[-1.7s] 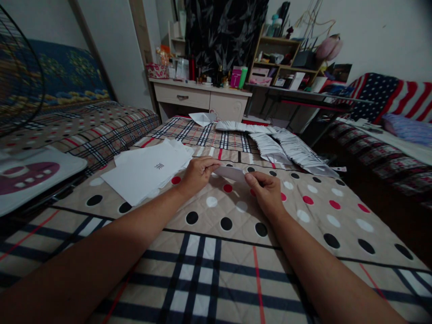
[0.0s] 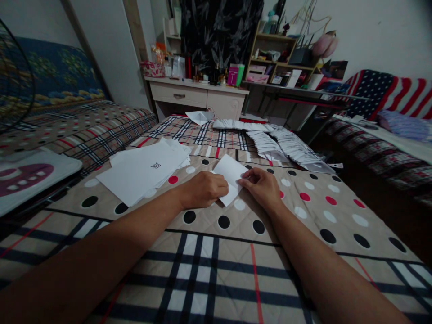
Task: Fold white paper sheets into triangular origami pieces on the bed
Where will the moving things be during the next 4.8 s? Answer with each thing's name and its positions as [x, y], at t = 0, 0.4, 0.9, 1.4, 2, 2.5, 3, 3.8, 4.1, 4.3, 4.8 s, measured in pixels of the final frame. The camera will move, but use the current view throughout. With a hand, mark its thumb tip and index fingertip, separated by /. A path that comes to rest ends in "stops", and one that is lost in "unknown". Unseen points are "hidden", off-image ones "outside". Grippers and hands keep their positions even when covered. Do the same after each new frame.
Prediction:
left hand: [221, 193]/[223, 196] [222, 195]/[227, 196] [224, 190]/[225, 193] [223, 184]/[210, 188] [223, 191]/[213, 193] [221, 186]/[212, 188] [220, 186]/[212, 189] [219, 185]/[212, 188] [219, 185]/[212, 188] [219, 185]/[212, 188] [213, 179]/[211, 176]
right hand: [240, 180]/[245, 176] [239, 188]/[241, 188] [240, 189]/[241, 189] [240, 189]/[241, 189] [240, 190]/[241, 189] [240, 189]/[241, 189] [241, 189]/[241, 189] [241, 190]/[240, 190] [241, 189]/[240, 191] [236, 185]/[241, 189] [234, 190]/[242, 191]

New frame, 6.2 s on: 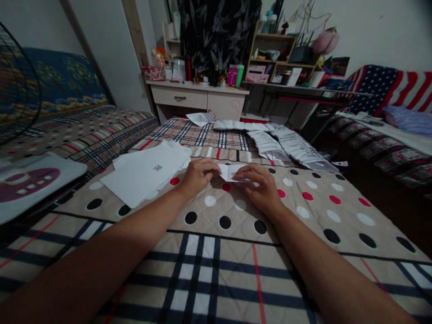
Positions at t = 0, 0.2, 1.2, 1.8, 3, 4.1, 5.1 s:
left hand: [211, 173]/[222, 175] [214, 177]/[221, 183] [220, 196]/[222, 189] [226, 191]/[221, 192] [226, 190]/[221, 193] [227, 190]/[227, 179] [226, 189]/[228, 178]
right hand: [236, 182]/[233, 180] [231, 192]/[229, 194] [235, 183]/[237, 184] [236, 180]/[237, 183] [234, 180]/[238, 177] [235, 179]/[240, 178] [235, 178]/[241, 179]

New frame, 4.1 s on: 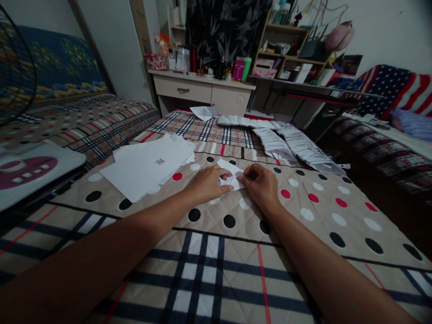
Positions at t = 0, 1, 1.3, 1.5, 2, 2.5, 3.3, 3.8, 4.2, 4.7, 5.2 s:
folded white paper sheet: [232, 176] [232, 175] [232, 175] [232, 175] [232, 174] [237, 174] [239, 173] [241, 169] [231, 182] [225, 197] [236, 192]
left hand: [232, 188]/[231, 177] [230, 187]/[233, 175] [231, 188]/[233, 176] [231, 189]/[234, 175] [231, 189]/[232, 183] [228, 188]/[232, 183] [230, 188]/[224, 151] [227, 161]/[227, 162] [229, 162]/[224, 171] [233, 178]/[222, 179] [238, 181]/[235, 180]
right hand: [240, 177]/[245, 176] [240, 176]/[246, 177] [241, 176]/[246, 178] [241, 176]/[245, 177] [238, 177]/[234, 170] [210, 211]/[230, 176] [245, 180]/[251, 179] [233, 180]/[238, 183] [244, 170]/[241, 181] [235, 186]/[237, 195] [239, 181]/[240, 186]

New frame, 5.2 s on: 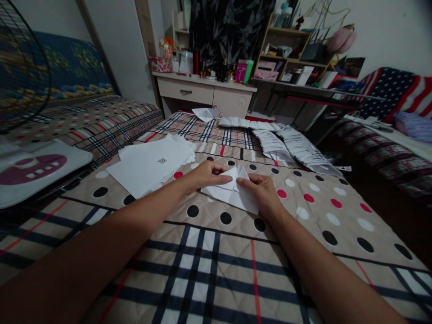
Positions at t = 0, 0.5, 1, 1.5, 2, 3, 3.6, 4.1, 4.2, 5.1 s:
folded white paper sheet: [233, 191] [238, 183] [230, 191] [232, 193] [229, 186] [231, 191] [234, 206] [237, 207] stops
left hand: [235, 180]/[233, 179] [230, 171]/[225, 178] [233, 173]/[230, 175] [233, 172]/[230, 174] [227, 169]/[226, 171] [225, 171]/[225, 170] [224, 182]/[232, 182] [225, 182]/[234, 183] [224, 183]/[236, 185] [225, 188]/[235, 190]
right hand: [236, 181]/[237, 185] [243, 175]/[242, 180] [234, 184]/[234, 189] [245, 172]/[241, 181] [240, 178]/[238, 172] [244, 188]/[247, 186] [242, 192]/[239, 187] [243, 189]/[242, 190] stops

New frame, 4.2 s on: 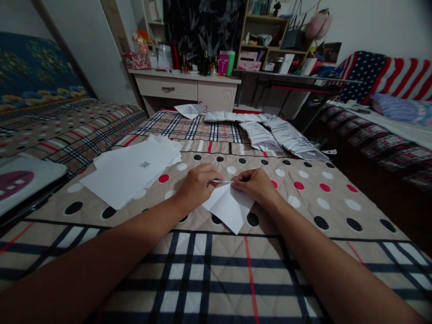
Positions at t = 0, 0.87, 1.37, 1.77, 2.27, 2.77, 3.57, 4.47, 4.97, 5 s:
left hand: [213, 181]/[225, 181] [214, 186]/[225, 186] [213, 187]/[226, 188] [211, 187]/[225, 190] [209, 185]/[223, 188] [212, 189]/[220, 192] [213, 190]/[220, 191] [210, 203]/[220, 195] [215, 192]/[203, 191] [216, 192]/[204, 187]

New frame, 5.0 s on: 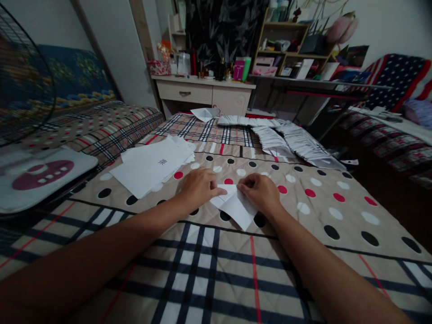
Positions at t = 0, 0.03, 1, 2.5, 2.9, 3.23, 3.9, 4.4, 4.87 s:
folded white paper sheet: [235, 203] [235, 203] [220, 207] [229, 195] [228, 189] [229, 185] [226, 186] stops
left hand: [224, 191]/[213, 189] [224, 191]/[214, 186] [228, 168]/[222, 176] [218, 191]/[227, 193] [231, 210]/[225, 199] [227, 203]/[225, 201] [223, 202]/[220, 206] [225, 204]/[225, 190] [222, 201]/[224, 191]
right hand: [241, 184]/[241, 186] [241, 184]/[241, 186] [226, 190]/[233, 194] [251, 209]/[239, 199] [240, 200]/[240, 203] [239, 193]/[243, 203] [234, 192]/[236, 196] [232, 190]/[235, 194] [231, 189]/[236, 193]

